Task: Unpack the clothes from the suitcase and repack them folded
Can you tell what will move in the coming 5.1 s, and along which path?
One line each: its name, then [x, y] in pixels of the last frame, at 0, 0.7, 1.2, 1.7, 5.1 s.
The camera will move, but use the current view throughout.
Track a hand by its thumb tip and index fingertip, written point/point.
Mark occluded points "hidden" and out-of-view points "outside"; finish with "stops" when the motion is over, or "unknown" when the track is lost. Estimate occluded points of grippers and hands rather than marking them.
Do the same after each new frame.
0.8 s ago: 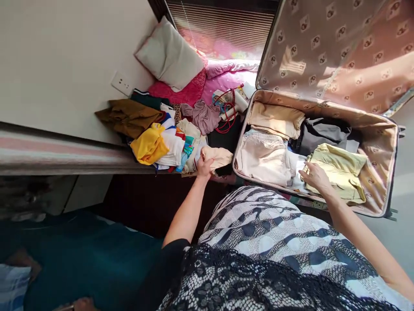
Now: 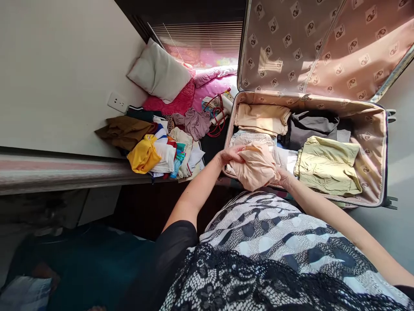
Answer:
peach garment: [254, 167] [250, 157] [249, 158] [244, 159] [244, 159]
left hand: [244, 163]/[251, 154] [250, 171]/[254, 159] [216, 161]/[217, 156] [117, 133]/[108, 142] unknown
right hand: [263, 163]/[254, 167] [257, 171]/[254, 164] [257, 171]/[256, 164] [263, 162]/[264, 158] [230, 152]/[229, 148]

